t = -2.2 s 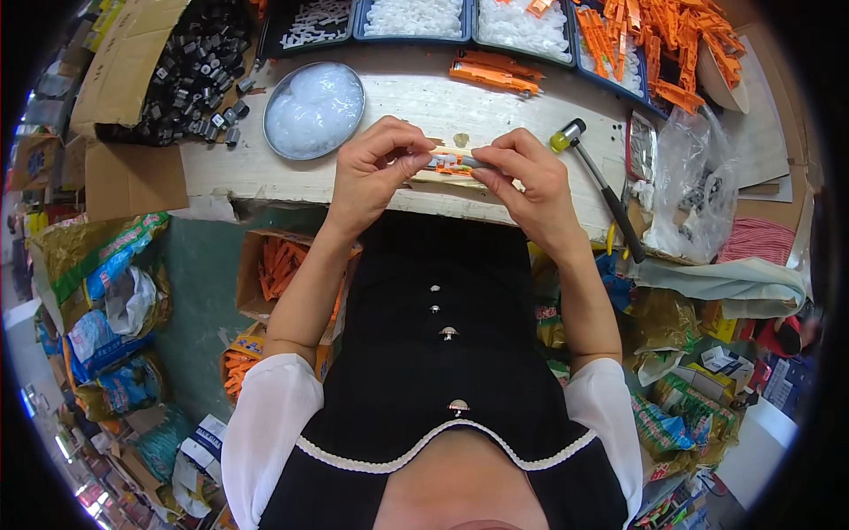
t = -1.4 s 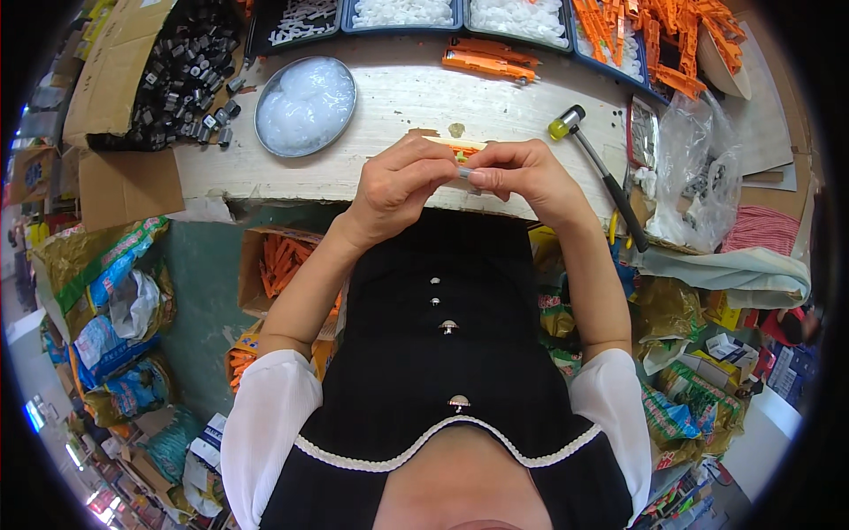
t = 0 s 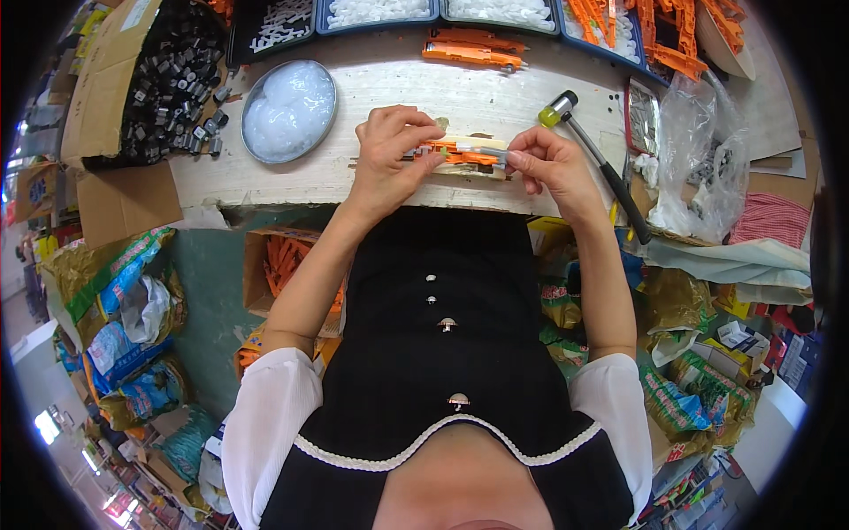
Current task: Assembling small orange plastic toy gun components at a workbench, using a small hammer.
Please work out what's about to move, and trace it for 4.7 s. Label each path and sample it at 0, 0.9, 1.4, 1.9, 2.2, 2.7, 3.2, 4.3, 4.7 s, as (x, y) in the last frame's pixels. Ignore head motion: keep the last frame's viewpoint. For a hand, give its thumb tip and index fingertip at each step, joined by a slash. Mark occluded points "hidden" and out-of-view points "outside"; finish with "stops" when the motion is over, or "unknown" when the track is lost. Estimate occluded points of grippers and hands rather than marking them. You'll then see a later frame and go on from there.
orange toy gun cover half: hidden hidden hidden hidden hidden hidden (563, 3) (441, 148) (455, 151)
left hand: (437, 159)/(439, 133) (441, 161)/(440, 156) (441, 159)/(441, 154) (438, 164)/(438, 161) (441, 159)/(441, 156) (440, 162)/(438, 160) (428, 158)/(427, 129) (404, 160)/(426, 142) (396, 156)/(450, 153)
right hand: (510, 153)/(511, 153) (497, 156)/(505, 153) (494, 152)/(504, 153) (574, 11)/(584, 6) outside outside (565, 31)/(568, 9) (477, 143)/(475, 117) (570, 145)/(576, 130)

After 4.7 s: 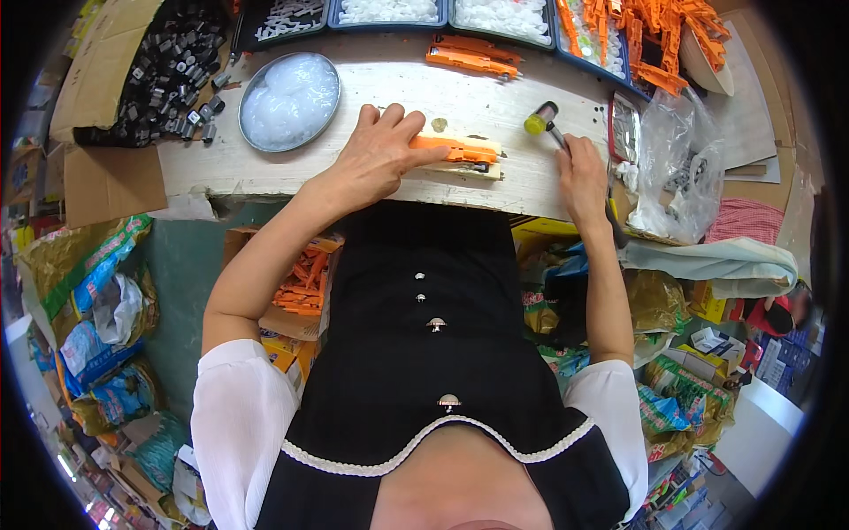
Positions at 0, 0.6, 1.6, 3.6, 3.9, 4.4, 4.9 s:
small hammer with yellow and black head: (574, 162) (543, 192) (502, 174) (580, 172) (576, 165) stops
orange toy gun shell with inner parts: (451, 162) (451, 162) (451, 162) (463, 153) (477, 66) (469, 65) (469, 65)
orange toy gun cover half: (452, 151) (449, 147) (434, 146) (467, 146) (480, 63) (472, 60) (472, 60)
empty orange toy gun shell half: hidden hidden hidden hidden hidden (586, 8) (436, 147)
left hand: (394, 152)/(448, 152) (397, 155)/(452, 155) (405, 150)/(427, 100) (431, 148)/(455, 128) (445, 85)/(458, 76) (269, 102)/(265, 89) (216, 143)/(205, 136)
right hand: (557, 152)/(564, 138) (512, 165)/(525, 171) (467, 136)/(485, 144) (561, 144)/(564, 136) (567, 57)/(571, 43) (586, 12)/(586, 14) (467, 159)/(452, 143)

